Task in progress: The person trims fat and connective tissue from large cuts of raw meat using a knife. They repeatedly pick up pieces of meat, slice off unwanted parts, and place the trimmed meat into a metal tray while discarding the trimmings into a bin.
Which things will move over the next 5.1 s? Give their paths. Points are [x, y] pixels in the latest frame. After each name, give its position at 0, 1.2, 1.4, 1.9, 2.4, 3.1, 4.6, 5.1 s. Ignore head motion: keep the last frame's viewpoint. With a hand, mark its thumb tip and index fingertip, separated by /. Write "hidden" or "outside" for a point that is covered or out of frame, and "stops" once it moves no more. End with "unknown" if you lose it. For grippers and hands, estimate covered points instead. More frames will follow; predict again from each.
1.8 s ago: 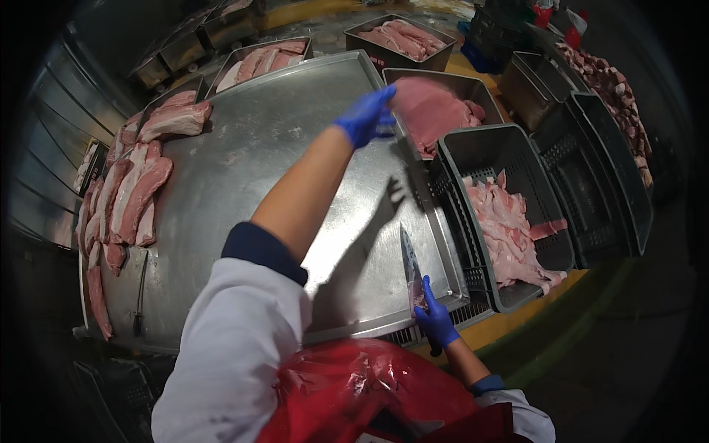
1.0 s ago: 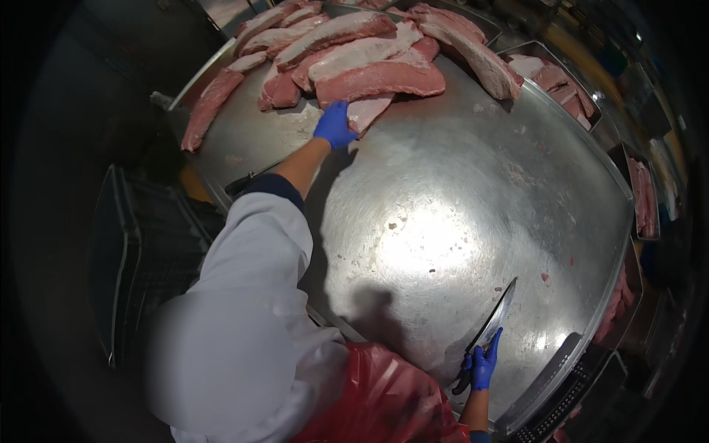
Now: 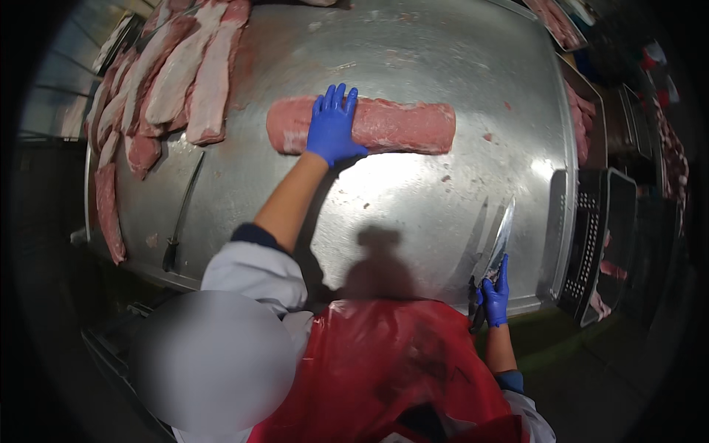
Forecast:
large knife with black handle: [494, 264] [520, 223] [498, 184] [479, 218] [470, 279] [525, 307] [390, 254] [447, 201]
pork loin with fat cap: [361, 126] [467, 196] [466, 194] [463, 203] [455, 190] [437, 205] [463, 252] [435, 215]
thin strip of meat trimming: hidden hidden hidden hidden hidden hidden [409, 208] [294, 384]
left hand: [367, 141]/[356, 96] [478, 181]/[480, 150] [481, 169]/[483, 138] [463, 215]/[470, 170] [470, 184]/[468, 146] [433, 191]/[431, 178] [452, 174]/[445, 164] [251, 396]/[244, 374]
right hand: [484, 281]/[506, 255] [514, 231]/[528, 207] [497, 189]/[507, 164] [476, 219]/[487, 191] [467, 284]/[479, 252] [519, 326]/[535, 298] [401, 266]/[391, 225] [426, 206]/[416, 173]

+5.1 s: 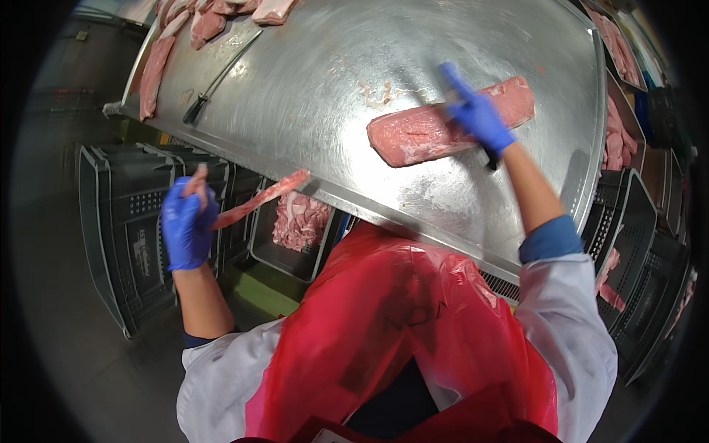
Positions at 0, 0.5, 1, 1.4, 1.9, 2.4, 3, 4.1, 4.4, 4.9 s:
large knife with black handle: [463, 109] [525, 121] [433, 84] [448, 105] [468, 148] [459, 120] [433, 134] [500, 233] [470, 161] [477, 190]
pork loin with fat cap: [450, 125] [446, 134] [459, 172] [461, 168] [461, 168] [456, 166] [462, 170] [449, 168] [447, 157] [439, 143]
long strip of meat trimming: hidden hidden hidden hidden hidden [405, 122] [413, 116] [393, 184] [400, 175] [418, 164]
left hand: [193, 190]/[202, 174] [394, 175]/[381, 158] [406, 164]/[399, 140] [355, 175]/[348, 157] [341, 157]/[332, 149] [411, 125]/[411, 125] [414, 119]/[412, 122] [364, 170]/[356, 162] [406, 170]/[407, 166] [411, 165]/[414, 156]
right hand: [442, 103]/[441, 76] [520, 129]/[532, 100] [446, 98]/[431, 68] [469, 120]/[441, 93] [482, 162]/[462, 128] [468, 139]/[463, 98] [447, 150]/[427, 118] [515, 263]/[512, 224] [483, 185]/[477, 148] [481, 194]/[457, 165]

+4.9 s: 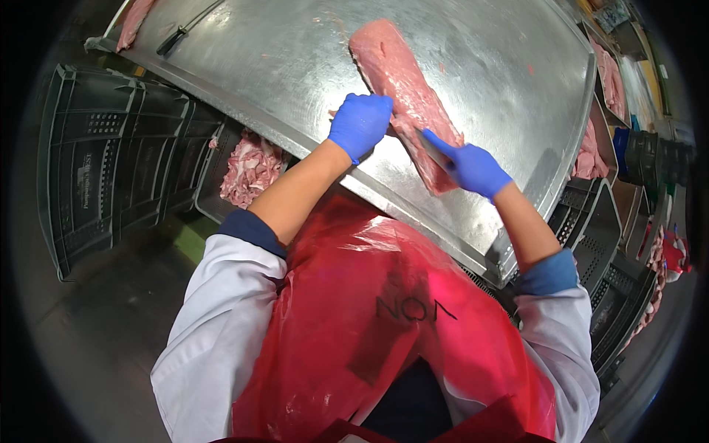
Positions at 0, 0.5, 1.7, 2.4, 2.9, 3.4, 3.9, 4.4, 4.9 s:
large knife with black handle: [441, 157] [472, 232] [497, 187] [485, 270] [513, 244] [508, 218] [504, 155] [471, 169] [484, 146]
pork loin with fat cap: [408, 105] [405, 112] [411, 110] [410, 77] [454, 137] [447, 128] [437, 114] [439, 113] [434, 107]
long strip of meat trimming: [382, 120] [377, 154] hidden hidden hidden hidden hidden hidden hidden
left hand: [375, 119]/[380, 111] [324, 137]/[322, 134] [365, 122]/[383, 98] [391, 35]/[377, 30] [440, 139]/[478, 125] [456, 159]/[480, 136] [486, 131]/[480, 120] [420, 125]/[426, 96] [428, 119]/[430, 97]
right hand: [445, 162]/[423, 129] [492, 248]/[477, 220] [486, 211]/[512, 185] [466, 280]/[494, 274] [499, 251]/[527, 245] [495, 228]/[521, 220] [493, 165]/[521, 154] [458, 179]/[487, 168] [475, 150]/[500, 138]

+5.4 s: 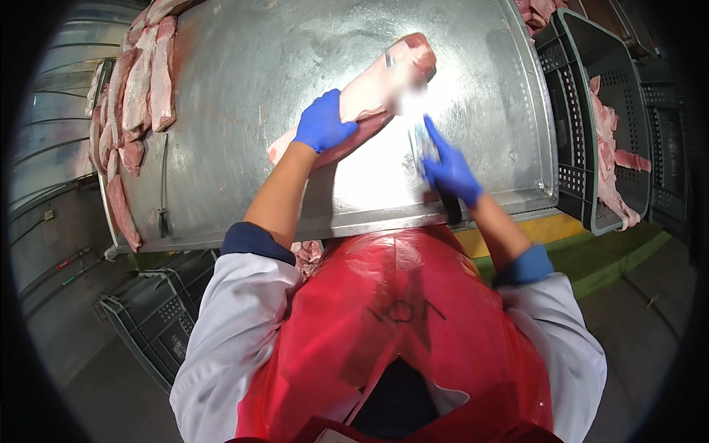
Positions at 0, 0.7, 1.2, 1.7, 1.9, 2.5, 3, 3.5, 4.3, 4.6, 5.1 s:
large knife with black handle: [420, 142] [420, 83] [432, 74] [405, 91] [414, 129] [373, 109] [370, 171] [328, 159] [301, 196] [285, 204] [380, 159]
pork loin with fat cap: [354, 106] [328, 111] [329, 116] [332, 112] [332, 112] [341, 106] [354, 107] [353, 102] [346, 109] [327, 103] [327, 103]
wide strip of pork fat: hidden [365, 69] [378, 77] [378, 74] [375, 79] [371, 67] [323, 85] [301, 104] [202, 159] [159, 112] hidden
left hand: [354, 123]/[339, 101] [367, 76]/[357, 81] [391, 86]/[366, 80] [383, 74]/[363, 77] [376, 76]/[360, 77] [378, 66]/[365, 74] [313, 69]/[315, 70] [276, 73]/[282, 59] [132, 105]/[137, 104] [76, 122]/[71, 114] unknown
right hand: [424, 157]/[426, 116] [419, 96]/[429, 59] [430, 83]/[442, 48] [409, 107]/[411, 69] [415, 132]/[407, 93] [371, 118]/[368, 82] [370, 174]/[361, 136] [320, 155]/[311, 113] [300, 202]/[295, 158] [278, 204]/[267, 160] [388, 176]/[374, 128]

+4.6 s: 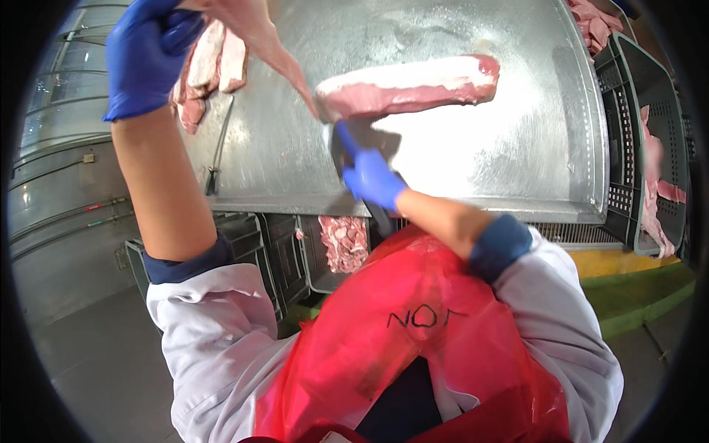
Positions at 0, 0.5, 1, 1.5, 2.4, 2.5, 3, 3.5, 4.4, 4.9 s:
large knife with black handle: [352, 168] [456, 142] [559, 170] [513, 106] [390, 103] [357, 116] [380, 146] [401, 117] [437, 172] [494, 73]
pork loin with fat cap: [408, 87] [408, 87] [410, 88] [411, 88] [406, 110] [404, 111] [394, 117] [396, 120] [407, 119] [409, 115]
small meat scrap: hidden hidden hidden hidden hidden hidden hidden [365, 171] [305, 220] hidden
right hand: [345, 167]/[343, 123] [461, 159]/[455, 112] [553, 178]/[562, 153] [512, 125]/[522, 88] [401, 118]/[386, 81] [372, 129]/[349, 98] [399, 147]/[362, 136] [427, 130]/[393, 98] [455, 173]/[428, 147] [500, 91]/[498, 56]

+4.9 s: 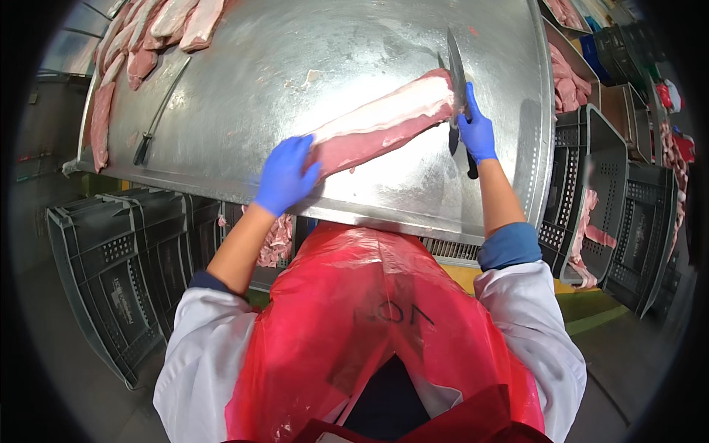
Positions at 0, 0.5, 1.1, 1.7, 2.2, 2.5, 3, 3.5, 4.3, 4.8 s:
large knife with black handle: [462, 104] [446, 150] [441, 123] [484, 150] [436, 124] [430, 109] [426, 164] [396, 126] [387, 142] [372, 165]
pork loin with fat cap: [374, 126] [375, 122] [376, 118] [379, 117] [380, 117] [390, 116] [395, 120] [396, 123] [373, 125] [373, 124]
flap of fat and silverskin: hidden hidden hidden hidden [411, 96] [418, 95] [411, 92] [418, 87] [360, 100] [362, 100]
left hand: [317, 165]/[310, 137] [393, 133]/[393, 105] [394, 128]/[394, 105] [439, 105]/[427, 98] [414, 91]/[409, 94] [422, 87]/[419, 92] [414, 77]/[415, 78] [425, 74]/[425, 76] [355, 100]/[361, 80] [363, 88]/[367, 75]
right hand: [462, 121]/[470, 90] [445, 154]/[462, 125] [433, 142]/[450, 112] [475, 165]/[497, 140] [438, 133]/[439, 101] [432, 129]/[431, 98] [427, 164]/[425, 128] [400, 140]/[401, 112] [390, 154]/[390, 118] [372, 163]/[373, 124]

